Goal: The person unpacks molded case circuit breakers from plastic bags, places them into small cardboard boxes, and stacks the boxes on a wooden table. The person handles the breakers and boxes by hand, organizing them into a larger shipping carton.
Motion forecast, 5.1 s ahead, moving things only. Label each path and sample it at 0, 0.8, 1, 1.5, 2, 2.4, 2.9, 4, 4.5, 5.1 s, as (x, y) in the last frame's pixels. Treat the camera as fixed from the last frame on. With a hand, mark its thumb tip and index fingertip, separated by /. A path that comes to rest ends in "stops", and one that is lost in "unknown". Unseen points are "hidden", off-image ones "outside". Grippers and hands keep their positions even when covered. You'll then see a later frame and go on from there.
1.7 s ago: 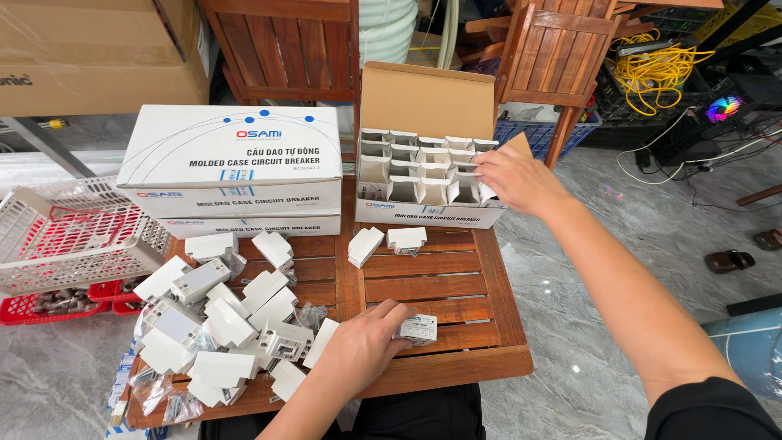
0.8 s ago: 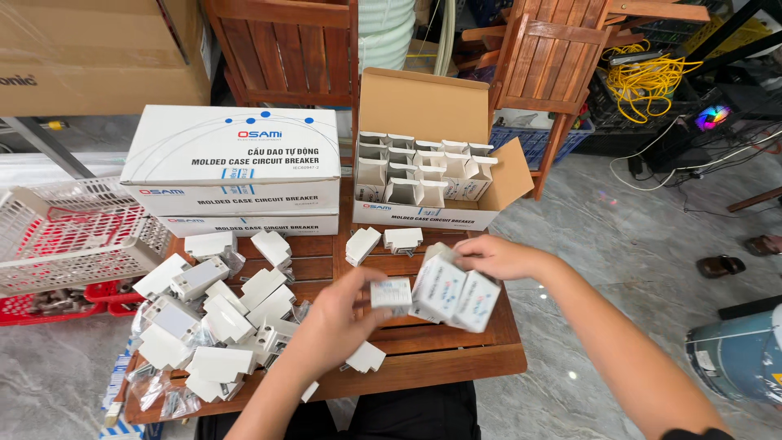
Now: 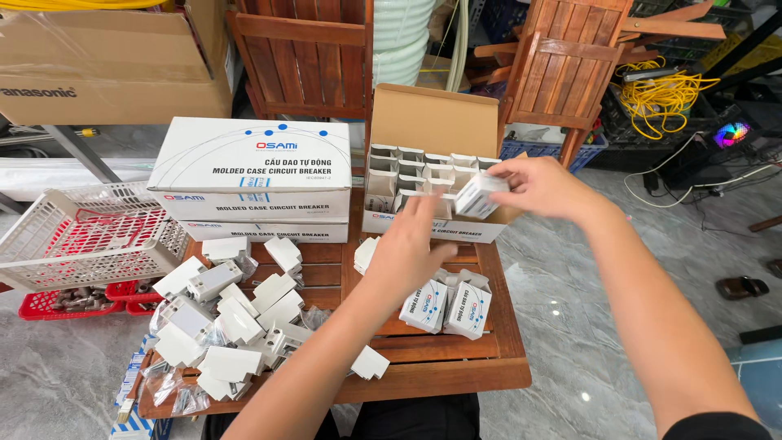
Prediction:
white circuit breaker: (365, 254) (365, 254) (365, 254) (363, 256) (350, 265) (353, 308) (349, 319) (369, 319) (365, 343) (346, 346)
left hand: (451, 253)/(443, 192) (391, 330)/(383, 307) (388, 352)/(377, 340) (400, 390)/(369, 404) (334, 368)/(332, 366) (351, 322)/(355, 288) (357, 330)/(359, 294) (380, 354)/(362, 298) (350, 321)/(380, 325) (340, 311)/(373, 325)
right hand: (495, 199)/(490, 177) (494, 209)/(493, 204) (495, 275)/(499, 262) (370, 267)/(378, 243) (341, 293)/(362, 244) (363, 353)/(366, 272) (362, 349)/(359, 302) (386, 334)/(394, 276) (380, 346)/(367, 318) (348, 357)/(351, 323)

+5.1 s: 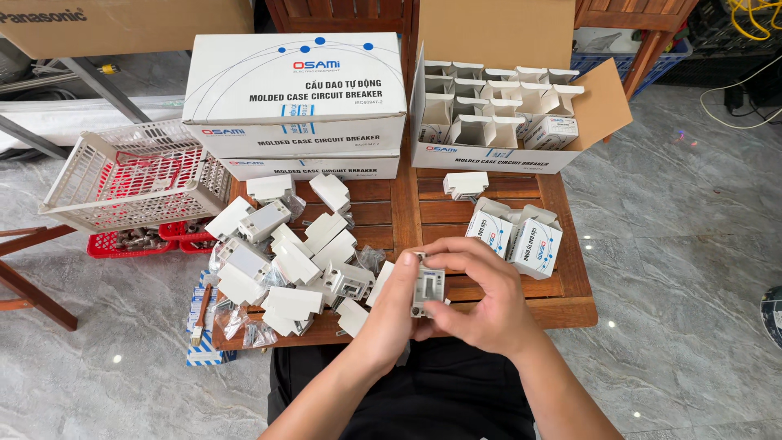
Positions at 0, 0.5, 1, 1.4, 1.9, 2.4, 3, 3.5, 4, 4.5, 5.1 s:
small white Osami breaker box: (490, 230) (490, 230) (490, 230) (490, 230) (503, 230) (485, 225) (465, 248) (461, 231) (447, 229) (452, 231) (455, 227)
white circuit breaker: (426, 288) (426, 278) (435, 268) (464, 272) (557, 243) (552, 244) (499, 234) (470, 231) (455, 227) stops
small clear bag of screws: (371, 258) (371, 258) (371, 258) (371, 258) (371, 258) (371, 258) (371, 258) (371, 258) (371, 258) (372, 257) (459, 249)
left hand: (411, 251)/(444, 265) (412, 246)/(445, 258) (419, 247)/(442, 273) (455, 260)/(466, 254) (524, 257)/(496, 210) (494, 254)/(481, 198) (471, 269)/(472, 215) (472, 261)/(461, 210) (419, 248)/(428, 216) (355, 257)/(359, 248) (467, 273)/(452, 249)
right hand: (425, 299)/(426, 264) (420, 293)/(426, 256) (426, 293)/(440, 278) (447, 300)/(477, 256) (549, 266)/(578, 234) (547, 264)/(572, 231) (498, 254)/(520, 221) (476, 244)/(471, 226) (460, 245)/(458, 236) (468, 253)/(457, 243) (455, 268)/(457, 259)

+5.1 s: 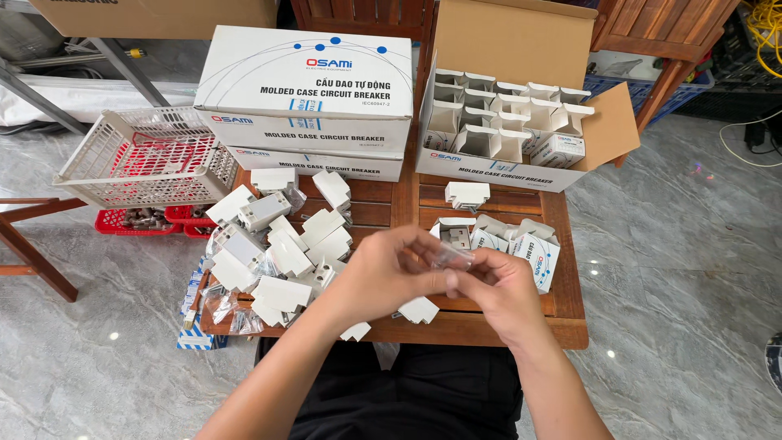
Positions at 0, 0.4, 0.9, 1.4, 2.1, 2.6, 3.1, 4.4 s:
small white Osami breaker box: (452, 235) (452, 235) (452, 235) (452, 235) (444, 227) (453, 236) (447, 240) (579, 154)
small clear bag of screws: (451, 258) (447, 272) (443, 271) (462, 255) (437, 229) hidden hidden hidden
left hand: (454, 282)/(443, 257) (438, 275)/(439, 270) (445, 274)/(446, 273) (458, 264)/(457, 257) (436, 239)/(432, 223) (436, 244)/(438, 240) (435, 243)/(443, 236) (429, 283)/(425, 283)
right hand: (446, 277)/(449, 268) (448, 286)/(450, 269) (445, 293)/(452, 255) (468, 267)/(465, 256) (451, 237)/(446, 245) (461, 241)/(459, 204) (461, 242)/(457, 242) (588, 166)/(577, 133)

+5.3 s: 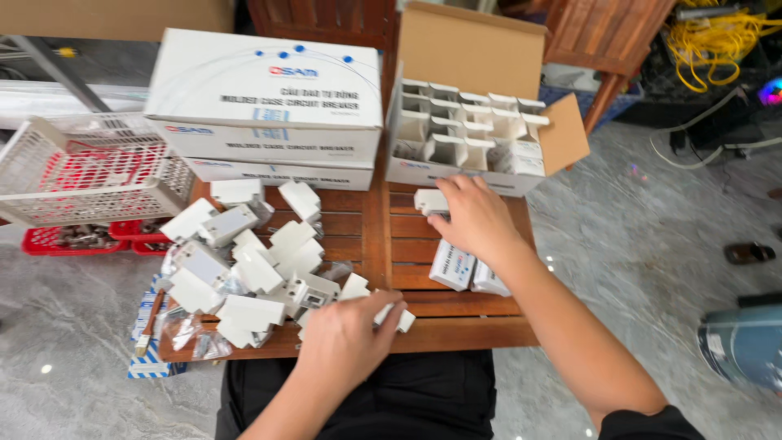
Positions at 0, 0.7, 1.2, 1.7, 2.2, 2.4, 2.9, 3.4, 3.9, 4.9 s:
white circuit breaker: (431, 202) (381, 247) (392, 254) (405, 256) (409, 268) (404, 263) (406, 257) (409, 268) (392, 275) (404, 300)
left hand: (398, 307)/(395, 305) (359, 243)/(377, 247) (397, 260)/(393, 235) (404, 270)/(393, 233) (412, 297)/(401, 248) (416, 299)/(397, 234) (404, 271)/(399, 227) (398, 290)/(380, 265) (371, 244)/(405, 264) (385, 261)/(426, 270)
right hand: (431, 218)/(439, 184) (389, 255)/(383, 243) (397, 284)/(399, 232) (399, 293)/(410, 229) (404, 288)/(413, 246) (438, 271)/(411, 235) (399, 297)/(402, 243) (430, 281)/(424, 249) (385, 303)/(390, 262) (408, 283)/(421, 259)

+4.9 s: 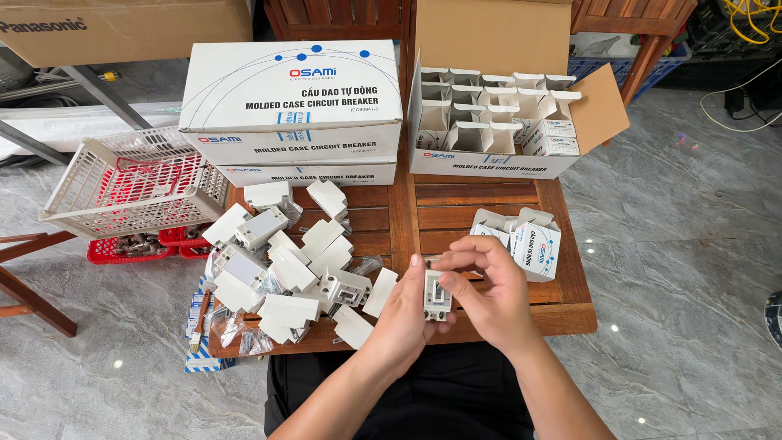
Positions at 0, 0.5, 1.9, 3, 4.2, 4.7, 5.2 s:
white circuit breaker: (437, 293) (444, 264) (460, 272) (440, 259) (457, 268) (463, 282) (457, 283)
left hand: (416, 255)/(458, 262) (436, 259)/(439, 259) (445, 279)/(442, 239) (444, 276)/(436, 233) (469, 305)/(461, 239) (476, 317)/(476, 279) (465, 284)/(459, 252)
right hand: (441, 276)/(453, 251) (441, 294)/(447, 243) (454, 316)/(457, 235) (480, 259)/(457, 229) (447, 308)/(484, 283) (458, 324)/(479, 285) (448, 324)/(472, 275)

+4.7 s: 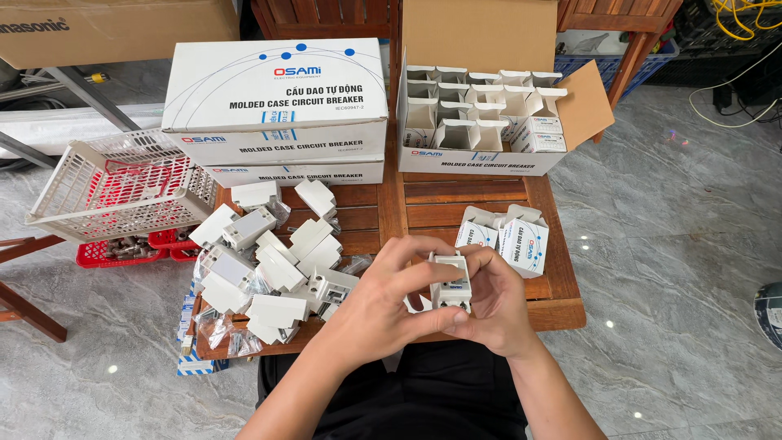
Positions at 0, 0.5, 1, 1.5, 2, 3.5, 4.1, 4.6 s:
small white Osami breaker box: (477, 230) (477, 230) (477, 230) (505, 237) (529, 233) (449, 252) (441, 231) (422, 230)
white circuit breaker: (450, 281) (444, 282) (452, 261) (555, 236) (589, 229) (470, 249) (443, 243) (426, 232)
left hand: (462, 317)/(462, 278) (451, 284)/(445, 252) (469, 290)/(444, 236) (541, 265)/(507, 222) (521, 264)/(530, 217) (441, 279)/(443, 227) (443, 261)/(408, 199) (355, 274)/(355, 263)
right hand: (445, 323)/(466, 284) (436, 323)/(459, 274) (438, 302)/(476, 253) (566, 248)/(573, 223) (606, 236)/(600, 223) (466, 269)/(481, 240) (449, 256)/(443, 238) (430, 248)/(429, 239)

